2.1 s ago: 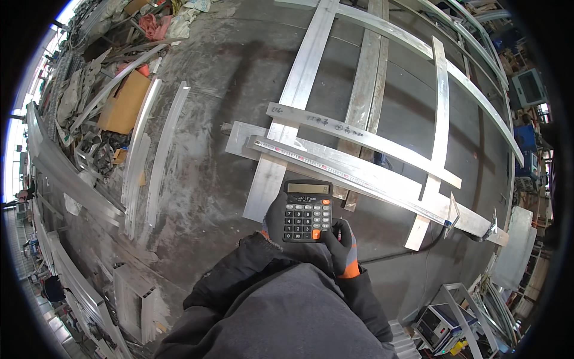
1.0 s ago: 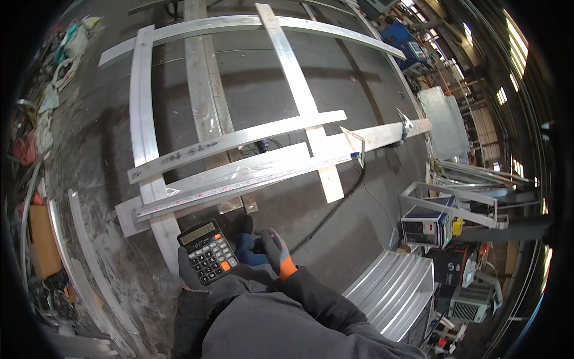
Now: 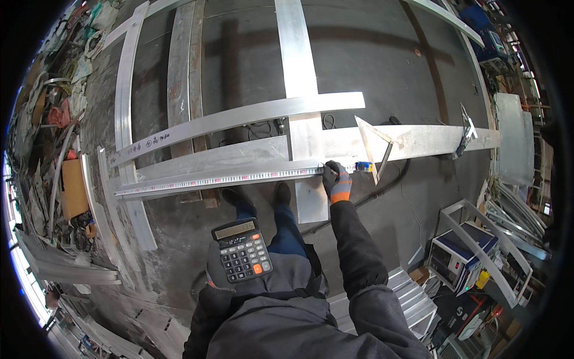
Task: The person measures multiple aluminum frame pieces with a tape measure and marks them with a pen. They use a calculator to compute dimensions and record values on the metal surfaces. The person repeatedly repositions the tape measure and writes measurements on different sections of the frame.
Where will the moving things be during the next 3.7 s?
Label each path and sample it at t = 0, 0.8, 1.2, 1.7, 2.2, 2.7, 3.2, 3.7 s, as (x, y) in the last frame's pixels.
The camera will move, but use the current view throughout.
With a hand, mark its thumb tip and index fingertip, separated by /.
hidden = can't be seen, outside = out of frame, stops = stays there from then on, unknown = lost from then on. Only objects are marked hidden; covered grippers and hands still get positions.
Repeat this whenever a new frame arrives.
black calculator with orange keys: (242, 250) (252, 246) (254, 245) (253, 245) (253, 245) (252, 245) (253, 244) (259, 238)
wooden pencil: (326, 169) (328, 166) (321, 166) (329, 165) (329, 165) (329, 166) (324, 166) (334, 160)

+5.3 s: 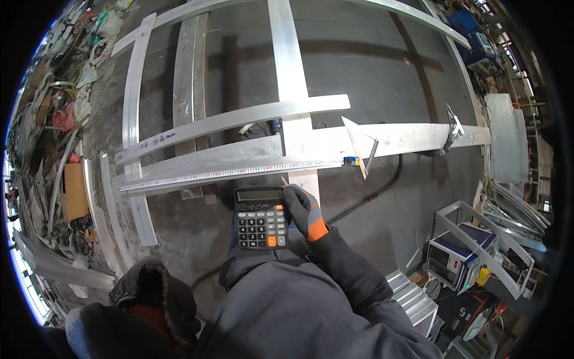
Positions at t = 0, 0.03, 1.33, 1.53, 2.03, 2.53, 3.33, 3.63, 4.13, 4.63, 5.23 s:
black calculator with orange keys: (261, 218) (267, 217) (273, 215) (276, 214) (267, 214) (270, 215) (267, 217) (271, 215) (266, 216) (264, 216) (260, 218)
wooden pencil: (285, 182) (286, 182) (322, 184) (305, 214) (273, 232) (286, 221) (314, 207) (299, 209) (299, 217) (291, 223) (287, 231)
left hand: outside outside (251, 219)/(244, 201) (256, 214)/(252, 198) (247, 212)/(244, 197) (246, 212)/(247, 198) (245, 217)/(251, 198) (249, 215)/(249, 199) (257, 223)/(256, 206) (236, 211)/(248, 204) (238, 215)/(253, 201)
right hand: (286, 191)/(280, 198) (286, 191)/(280, 199) (317, 196)/(314, 187) (297, 234)/(286, 225) (281, 255)/(267, 246) (278, 249)/(273, 232) (304, 229)/(297, 217) (292, 234)/(284, 221) (289, 243)/(284, 229) (285, 250)/(279, 234) (283, 255)/(276, 245)

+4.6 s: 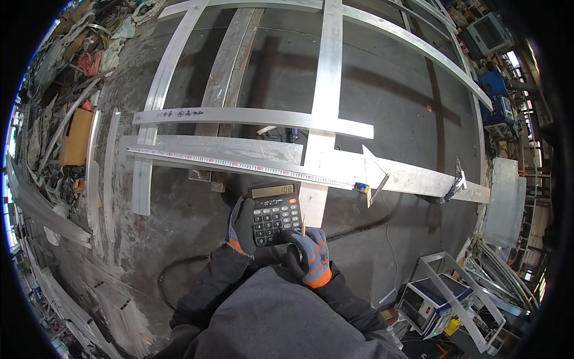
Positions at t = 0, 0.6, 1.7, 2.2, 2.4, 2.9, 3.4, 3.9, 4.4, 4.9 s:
wooden pencil: (303, 227) (297, 234) (296, 233) (302, 230) (296, 230) (288, 228) (328, 219) (317, 231) (316, 226) hidden
left hand: (251, 203)/(263, 200) (258, 206)/(275, 197) (255, 203)/(265, 200) (282, 234)/(268, 193) (279, 231)/(270, 196) (264, 202)/(269, 195) (273, 222)/(273, 196) (253, 203)/(266, 200) stops
right hand: (289, 252)/(290, 235) (286, 256)/(284, 244) (286, 255)/(283, 242) (289, 252)/(288, 240) (284, 255)/(283, 242) (283, 252)/(274, 240) (309, 234)/(310, 226) (303, 233)/(303, 227) (307, 231)/(301, 227) (307, 211)/(303, 208)

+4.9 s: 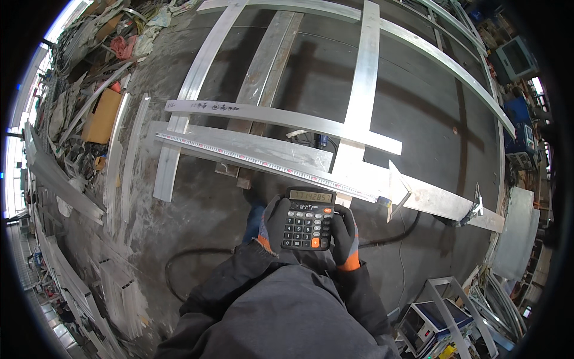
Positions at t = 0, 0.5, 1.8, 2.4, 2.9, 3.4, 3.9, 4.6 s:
wooden pencil: hidden hidden (347, 226) (355, 225) (319, 237) (312, 235) (353, 221) (315, 233)
left hand: (285, 201)/(295, 202) (277, 201)/(285, 199) (278, 201)/(290, 202) (279, 202)/(298, 201) (287, 213)/(298, 198) (286, 201)/(296, 198) stops
right hand: (334, 218)/(330, 215) (335, 213)/(331, 215) (332, 237)/(332, 232) (335, 238)/(334, 232) (302, 260)/(306, 248) (301, 256)/(299, 244) (339, 239)/(335, 227) (302, 258)/(302, 242)

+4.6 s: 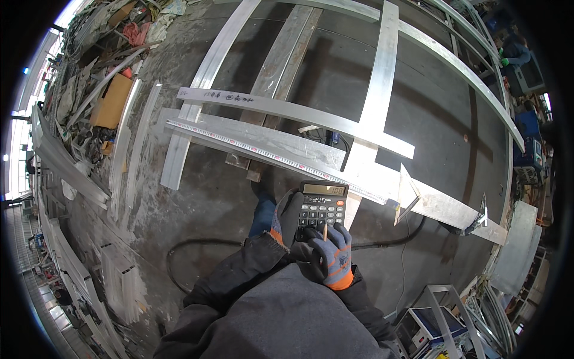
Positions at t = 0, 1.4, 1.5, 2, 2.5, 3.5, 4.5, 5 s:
wooden pencil: (325, 232) (354, 234) (371, 221) (353, 218) (328, 235) (353, 221) (339, 224) (353, 235)
right hand: (310, 255)/(311, 239) (346, 233)/(343, 226) (351, 233)/(351, 224) (331, 235)/(336, 221) (312, 253)/(312, 243) (337, 236)/(336, 229) (326, 242)/(324, 236) (338, 231)/(342, 227)

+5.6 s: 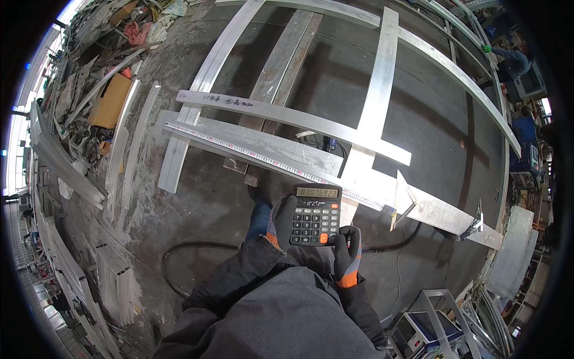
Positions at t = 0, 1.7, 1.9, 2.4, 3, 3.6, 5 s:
wooden pencil: (349, 237) (369, 230) (359, 231) (341, 235) (318, 240) (347, 224) (348, 226)
right hand: (340, 236)/(339, 235) (345, 239)/(347, 233) (336, 242)/(339, 236) (320, 252)/(321, 243) (305, 260)/(305, 248) (330, 244)/(330, 234) (339, 238)/(335, 237)

